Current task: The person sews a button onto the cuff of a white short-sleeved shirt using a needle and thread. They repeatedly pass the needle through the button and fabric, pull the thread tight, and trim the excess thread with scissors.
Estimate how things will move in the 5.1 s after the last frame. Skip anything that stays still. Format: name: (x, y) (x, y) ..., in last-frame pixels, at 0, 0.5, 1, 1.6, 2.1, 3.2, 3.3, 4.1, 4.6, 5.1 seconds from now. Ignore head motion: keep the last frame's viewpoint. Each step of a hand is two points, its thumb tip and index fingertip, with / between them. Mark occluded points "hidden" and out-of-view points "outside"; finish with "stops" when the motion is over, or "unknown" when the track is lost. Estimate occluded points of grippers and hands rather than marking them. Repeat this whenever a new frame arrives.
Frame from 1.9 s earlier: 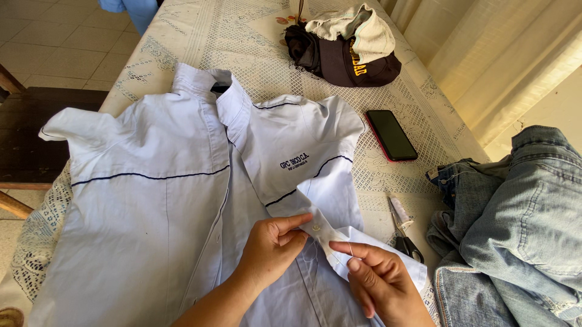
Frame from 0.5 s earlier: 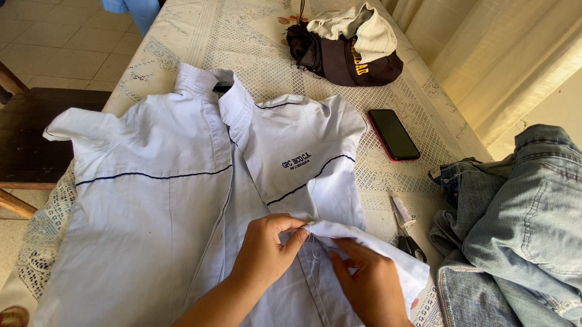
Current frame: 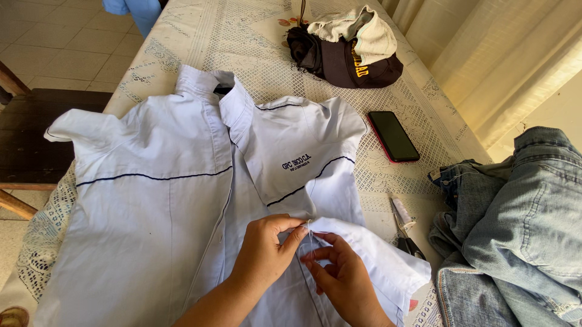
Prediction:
black-handled scissors: (403, 234) (403, 234) (403, 234) (403, 234) (403, 234) (407, 233) (408, 233) (409, 223) (360, 276) (361, 269)
needle with white thread: (310, 240) (314, 306) (315, 279) (316, 244) (301, 285) (317, 269) (317, 270) (313, 270) stops
left hand: (305, 227)/(305, 223) (300, 222)/(300, 217) (296, 221)/(296, 216) (301, 233)/(307, 212) (305, 228)/(309, 209) (312, 242)/(311, 205) stops
right hand: (309, 265)/(315, 237) (320, 317)/(331, 279) outside/(328, 313) (312, 253)/(300, 252) (303, 302)/(298, 303) (408, 241)/(410, 235) (406, 249)/(414, 243) (416, 235)/(422, 214) (375, 302)/(358, 273) (370, 290)/(360, 266)

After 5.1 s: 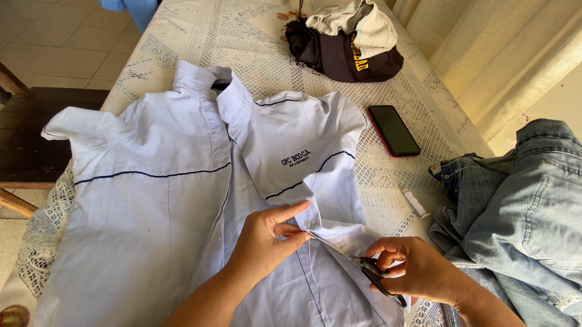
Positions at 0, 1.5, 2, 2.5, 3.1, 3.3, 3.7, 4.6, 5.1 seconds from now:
white short-sleeved shirt: (229, 203) (230, 200) (230, 200) (230, 201) (230, 201) (230, 202) (231, 201) (234, 207) (240, 216)
black-handled scissors: (360, 263) (399, 213) (403, 231) (412, 239) stops
needle with white thread: (311, 262) (320, 264) (320, 264) (314, 258) (301, 285) (320, 261) (331, 234) (329, 241) (319, 289)
left hand: (307, 237)/(310, 201) (315, 248)/(318, 201) (316, 249)/(316, 199) (317, 246)/(317, 199) (308, 226)/(314, 205) (308, 223)/(317, 206) (300, 215)/(309, 208) (317, 240)/(315, 211) (321, 298)/(320, 283)
right hand: (369, 284)/(360, 260) (402, 232)/(405, 213) (415, 244)/(413, 239) (320, 264)/(311, 252) (308, 296)/(301, 289) (327, 270)/(318, 259) (346, 242)/(335, 231) (339, 244)/(335, 240) (327, 296)/(321, 291)

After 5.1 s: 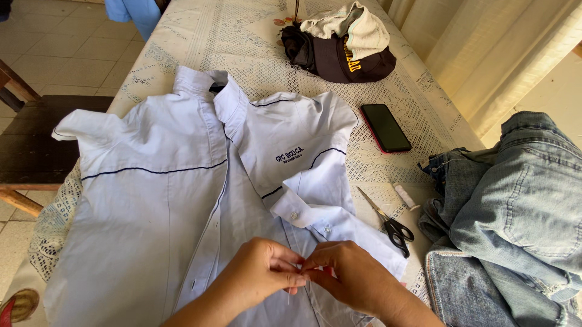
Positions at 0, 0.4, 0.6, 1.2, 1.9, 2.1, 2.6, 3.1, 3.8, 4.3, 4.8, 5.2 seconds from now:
needle with white thread: (301, 272) (321, 239) (308, 250) (322, 265) (312, 252) (314, 245) (311, 239) (305, 254) (308, 247) (312, 258) (310, 275) (317, 275)
left hand: (302, 279)/(304, 267) (297, 238)/(297, 224) (311, 233)/(308, 221) (292, 254)/(290, 231) (301, 265)/(298, 256) (301, 250)/(300, 245) (303, 258)/(303, 254) (303, 246)/(302, 247) (306, 242)/(305, 245) (303, 259)/(299, 257) (302, 269)/(301, 273) (296, 272)/(296, 273)
right hand: (307, 277)/(302, 273) (327, 247)/(325, 243) (316, 258)/(306, 254) (343, 281)/(335, 279) (330, 255)/(320, 257) (333, 249)/(316, 247) (318, 248)/(314, 237) (305, 262)/(308, 252) (307, 250)/(310, 243) (310, 273)/(332, 268) (328, 280)/(358, 271) (339, 283)/(369, 275)

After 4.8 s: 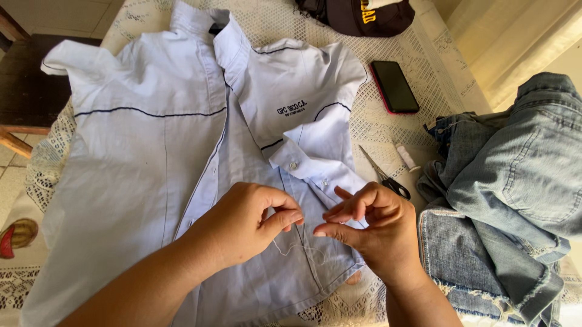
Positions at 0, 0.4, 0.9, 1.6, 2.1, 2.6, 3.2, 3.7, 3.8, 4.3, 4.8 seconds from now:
white short-sleeved shirt: (225, 148) (225, 148) (225, 148) (225, 148) (225, 148) (225, 148) (226, 136) (224, 128) (224, 128) stops
needle with white thread: (307, 223) (314, 225) (314, 218) (294, 248) (279, 245) (579, 170) (291, 182) (295, 173) stops
left hand: (299, 217)/(299, 221) (293, 219)/(293, 222) (273, 214)/(271, 216) (282, 238)/(284, 239) (248, 212)/(245, 209) (257, 176)/(255, 164) (287, 161)/(284, 170) (290, 153)/(286, 167) (290, 150)/(286, 164) (289, 151)/(285, 163) (289, 154)/(282, 166)
right hand: (325, 229)/(355, 222) (335, 235)/(366, 228) (354, 228)/(391, 226) (307, 242)/(319, 241) (312, 248)/(315, 243) outside/(575, 163) (293, 196)/(291, 194) (296, 180)/(294, 179) (296, 178)/(295, 176) stops

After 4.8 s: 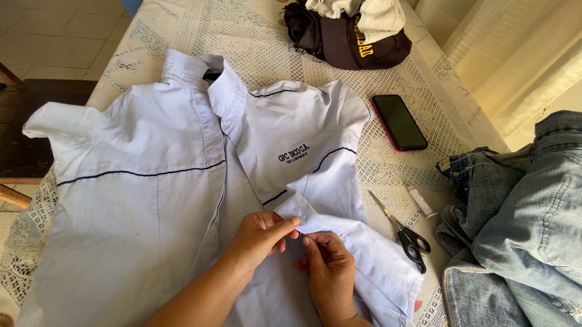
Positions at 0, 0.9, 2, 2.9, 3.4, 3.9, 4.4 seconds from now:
white short-sleeved shirt: (223, 201) (222, 200) (223, 200) (217, 212) (220, 212) (218, 209) (220, 207)
needle with white thread: (303, 234) (304, 236) (307, 243) (364, 222) (462, 272) (311, 236) (310, 235)
left hand: (296, 221)/(288, 234) (297, 224)/(290, 235) (307, 230)/(300, 241) (304, 234)/(296, 244) (299, 228)/(293, 238) stops
right hand: (305, 240)/(304, 240) (309, 240)/(306, 239) (315, 246)/(333, 254) (403, 216)/(396, 212) (510, 232)/(516, 227) (323, 240)/(319, 234) (322, 239)/(316, 230)

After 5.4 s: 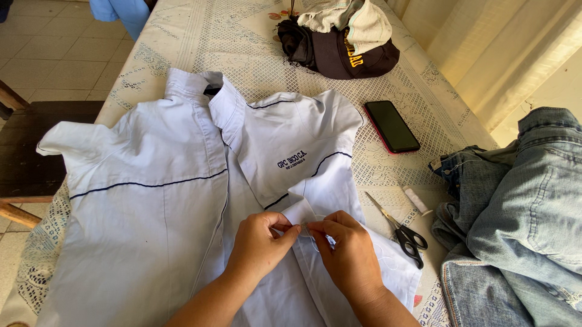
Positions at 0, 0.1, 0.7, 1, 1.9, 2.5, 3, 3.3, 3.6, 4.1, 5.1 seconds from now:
needle with white thread: (306, 228) (306, 228) (303, 226) (309, 227) (306, 223) (305, 229) (302, 232) (302, 233) (304, 239) (306, 240) (355, 279)
left hand: (298, 229)/(293, 233) (297, 230)/(293, 233) (297, 227)/(293, 232) (298, 224)/(292, 233) (296, 221)/(297, 229) (295, 223)/(293, 234) (298, 224)/(291, 239) (298, 225)/(290, 240) (302, 227)/(292, 242) (293, 220)/(289, 229) (291, 218)/(289, 227)
right hand: (313, 233)/(312, 225) (312, 232)/(312, 225) (307, 234)/(309, 222) (314, 236)/(317, 226) (306, 255)/(306, 234) (301, 235)/(296, 231) (299, 236)/(295, 235) (299, 238)/(296, 236) (304, 247)/(302, 246) (305, 254)/(305, 255) (358, 303)/(357, 300)

